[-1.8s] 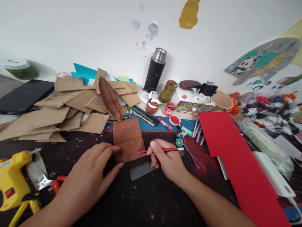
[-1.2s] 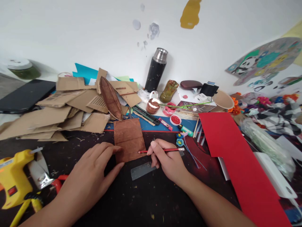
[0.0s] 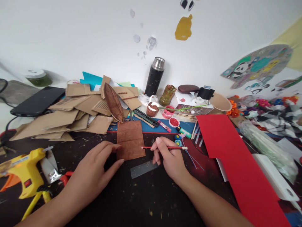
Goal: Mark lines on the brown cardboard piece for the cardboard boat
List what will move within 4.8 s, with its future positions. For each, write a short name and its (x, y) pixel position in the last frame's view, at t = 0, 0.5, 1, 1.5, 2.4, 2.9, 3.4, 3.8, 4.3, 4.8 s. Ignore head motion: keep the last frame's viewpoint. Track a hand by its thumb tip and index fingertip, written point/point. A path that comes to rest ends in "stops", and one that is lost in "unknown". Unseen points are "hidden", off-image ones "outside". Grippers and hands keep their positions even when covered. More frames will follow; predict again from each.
red pencil: (165, 148) (166, 147) (167, 146) (167, 148) (166, 151) (160, 154) (173, 142) (166, 149) (164, 147) (155, 153)
clear plastic ruler: (148, 167) (147, 167) (152, 175) (147, 173) (141, 170) (127, 154) (142, 137) (141, 154) stops
left hand: (123, 158)/(120, 150) (129, 178)/(139, 172) (131, 189)/(140, 187) (129, 177)/(134, 175) (118, 164)/(116, 169) (99, 145)/(91, 144) (118, 159)/(122, 152) (105, 149)/(108, 142) (116, 172)/(125, 164) (112, 176)/(125, 166)
right hand: (156, 136)/(151, 150) (157, 135)/(153, 149) (159, 134)/(154, 147) (158, 137)/(152, 149) (155, 142)/(149, 152) (145, 151)/(144, 154) (158, 135)/(158, 143) (152, 144)/(152, 148) (152, 143)/(151, 142) (145, 157)/(143, 149)

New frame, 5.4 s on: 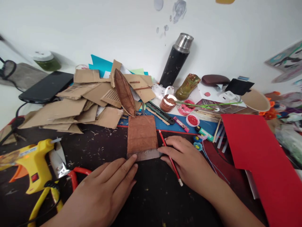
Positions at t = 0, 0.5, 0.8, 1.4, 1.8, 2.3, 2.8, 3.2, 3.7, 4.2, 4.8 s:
left hand: (123, 184)/(138, 171) (124, 183)/(135, 172) (125, 183)/(135, 170) (122, 182)/(134, 172) (122, 183)/(133, 171) (123, 182)/(134, 170) (125, 181)/(134, 169) (124, 172)/(135, 161) (117, 171)/(132, 158) (110, 182)/(132, 167) (121, 185)/(131, 175)

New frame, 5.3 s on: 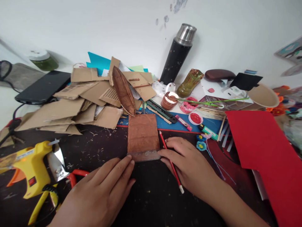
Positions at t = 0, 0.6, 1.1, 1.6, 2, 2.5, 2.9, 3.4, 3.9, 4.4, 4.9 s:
red pencil: (171, 162) (171, 161) (176, 163) (174, 160) (171, 151) (166, 152) stops
left hand: (121, 184)/(134, 172) (126, 180)/(134, 165) (119, 169)/(136, 158) (119, 167)/(137, 159) (118, 167)/(136, 159) (119, 169)/(136, 159) (119, 170)/(137, 159) (120, 172)/(136, 159) stops
right hand: (165, 155)/(158, 154) (162, 156)/(157, 154) (164, 156)/(157, 154) (160, 151)/(151, 161) (159, 141)/(153, 153) (154, 143)/(150, 154) (153, 143)/(149, 154) (150, 145)/(147, 155) stops

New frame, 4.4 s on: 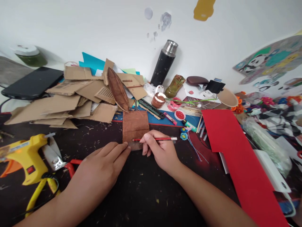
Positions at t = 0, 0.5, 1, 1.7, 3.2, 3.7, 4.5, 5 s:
left hand: (117, 158)/(129, 150) (117, 158)/(129, 149) (117, 158)/(130, 150) (117, 159)/(130, 150) (115, 164)/(129, 155) stops

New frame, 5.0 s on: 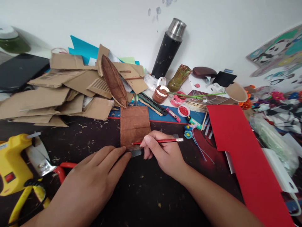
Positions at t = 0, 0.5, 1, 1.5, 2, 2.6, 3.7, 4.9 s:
red pencil: (158, 141) (158, 142) (158, 141) (159, 142) (158, 143) (158, 142) (158, 142) (179, 134)
clear plastic ruler: (139, 151) (139, 151) (140, 151) (140, 151) (140, 151) (140, 152) (140, 151) (147, 147)
left hand: (112, 167)/(130, 156) (112, 167)/(129, 156) (113, 165)/(129, 156) (113, 165)/(129, 155) (113, 166)/(129, 156) (114, 167)/(128, 156) (113, 166)/(129, 157) (118, 161)/(130, 154)
right hand: (144, 134)/(141, 148) (145, 135)/(141, 148) (146, 135)/(142, 148) (147, 135)/(142, 149) (146, 137)/(140, 150) (145, 136)/(141, 150) (144, 136)/(138, 147) (171, 123)/(160, 134)

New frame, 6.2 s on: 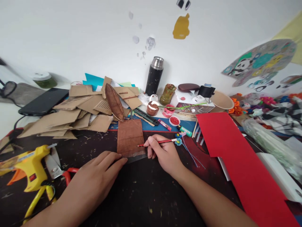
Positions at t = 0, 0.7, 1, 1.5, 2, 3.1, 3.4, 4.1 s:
brown cardboard square: (130, 137) (130, 137) (130, 137) (130, 137) (130, 137) (132, 148) (130, 153) (131, 154)
red pencil: (158, 143) (158, 142) (161, 141) (164, 139) (152, 157) (162, 140) (157, 138) hidden
clear plastic ruler: (139, 156) (140, 156) (140, 156) (142, 156) (134, 160) (157, 140) (151, 136) (153, 143)
left hand: (115, 167)/(126, 161) (116, 167)/(126, 161) (115, 167)/(126, 161) (115, 166)/(127, 161) (117, 164)/(126, 172) (125, 170)/(128, 171) (124, 172)/(125, 179) (124, 173)/(126, 176)
right hand: (147, 136)/(145, 147) (147, 136)/(145, 147) (152, 133)/(147, 145) (154, 132)/(150, 141) (138, 155)/(136, 151) (159, 138)/(154, 135) (153, 134)/(148, 131) (143, 126)/(150, 127)

